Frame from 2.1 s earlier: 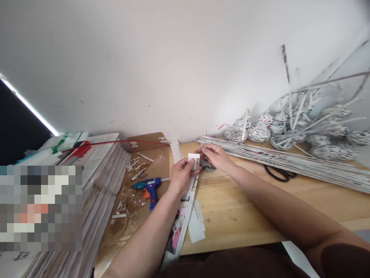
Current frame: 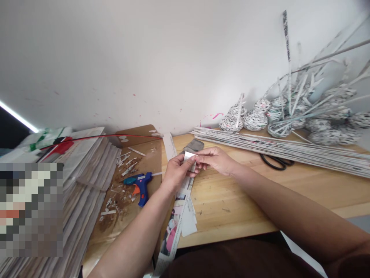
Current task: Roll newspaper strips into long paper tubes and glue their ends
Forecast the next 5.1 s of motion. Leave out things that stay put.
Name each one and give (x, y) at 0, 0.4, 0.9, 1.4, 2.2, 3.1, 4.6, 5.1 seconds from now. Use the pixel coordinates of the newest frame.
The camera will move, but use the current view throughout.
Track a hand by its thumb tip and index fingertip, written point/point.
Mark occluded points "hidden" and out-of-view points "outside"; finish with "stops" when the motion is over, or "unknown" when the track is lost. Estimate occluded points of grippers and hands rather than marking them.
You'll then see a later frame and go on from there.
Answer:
small grey cloth: (195, 146) (195, 146) (195, 146) (195, 146) (197, 151) (200, 161) (200, 157) (205, 169)
left hand: (196, 158)/(197, 160) (196, 156)/(197, 158) (197, 158)/(197, 159) (197, 158)/(198, 160) (193, 156)/(193, 156) (193, 155)/(192, 156) (190, 153)/(190, 155) (193, 156)/(194, 156)
right hand: (194, 158)/(191, 161) (197, 158)/(195, 162) (196, 159)/(194, 160) (197, 155)/(196, 156) (196, 153)/(194, 146) (198, 150)/(202, 159) (200, 153)/(196, 145) (203, 145)/(196, 144)

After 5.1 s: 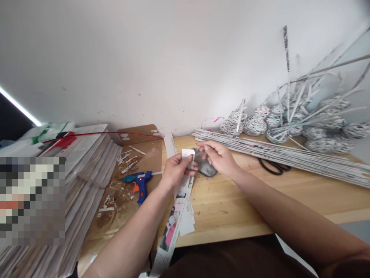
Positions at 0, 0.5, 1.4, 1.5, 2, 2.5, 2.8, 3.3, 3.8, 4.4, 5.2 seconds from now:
left hand: (194, 156)/(195, 157) (197, 159)/(198, 159) (198, 159)/(200, 162) (199, 160)/(200, 162) (199, 161)/(200, 162) (199, 160)/(201, 163) (201, 163)/(201, 163) (202, 164)/(201, 165) (201, 163)/(200, 162) (197, 158)/(197, 158) (199, 161)/(196, 161)
right hand: (204, 146)/(197, 145) (197, 155)/(196, 161) (197, 155)/(195, 158) (197, 155)/(196, 158) (200, 149)/(197, 155) (198, 155)/(198, 161) (197, 154)/(198, 159) (197, 151)/(202, 159) (196, 158)/(196, 161) (197, 153)/(200, 159) (196, 158)/(198, 161)

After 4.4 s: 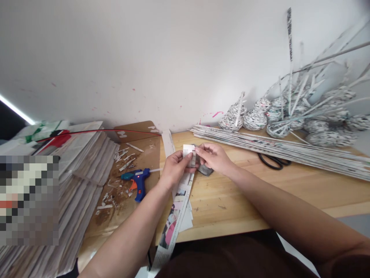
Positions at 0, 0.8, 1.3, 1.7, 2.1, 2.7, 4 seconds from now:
left hand: (195, 154)/(195, 155) (197, 157)/(194, 157) (193, 156)/(193, 160) (193, 156)/(193, 160) (194, 156)/(194, 161) (196, 160)/(196, 163) (201, 163)/(198, 157)

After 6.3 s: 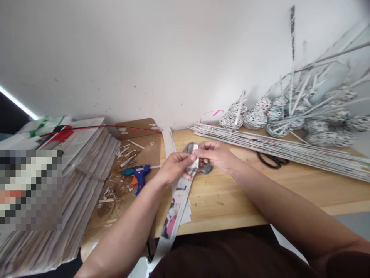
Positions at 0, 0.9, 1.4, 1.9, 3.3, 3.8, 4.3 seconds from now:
printed newspaper strip: (176, 205) (186, 220) (183, 220) (182, 217) (181, 210) (170, 208) (159, 223)
left hand: (197, 155)/(200, 161) (211, 158)/(206, 161) (211, 168)/(204, 165) unknown
right hand: (196, 153)/(200, 156) (208, 176)/(208, 176) (207, 179)/(207, 177) (204, 169)/(203, 170) (196, 147)/(199, 151) (195, 149)/(199, 153) (190, 158)/(195, 162)

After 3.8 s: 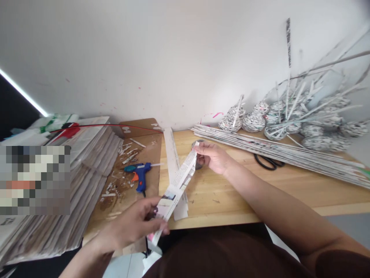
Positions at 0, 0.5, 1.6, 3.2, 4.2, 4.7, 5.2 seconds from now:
printed newspaper strip: (168, 202) (157, 216) (169, 203) stops
left hand: (169, 225)/(173, 217) (124, 233)/(133, 214) (195, 151)/(194, 154) (193, 153)/(191, 156) unknown
right hand: (194, 149)/(197, 152) (188, 157)/(193, 160) (196, 150)/(200, 156) (190, 153)/(189, 150) (191, 148)/(193, 154) (190, 149)/(194, 153) (188, 152)/(191, 153)

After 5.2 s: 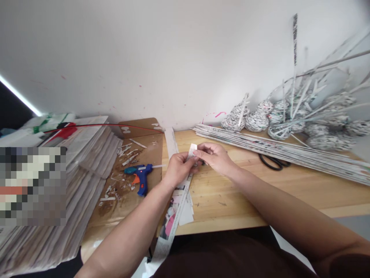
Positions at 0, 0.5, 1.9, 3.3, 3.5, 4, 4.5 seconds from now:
left hand: (202, 157)/(202, 161) (203, 159)/(204, 164) (203, 158)/(204, 162) (204, 161)/(205, 163) (207, 165)/(205, 166) (207, 166)/(206, 168) (207, 165)/(207, 170)

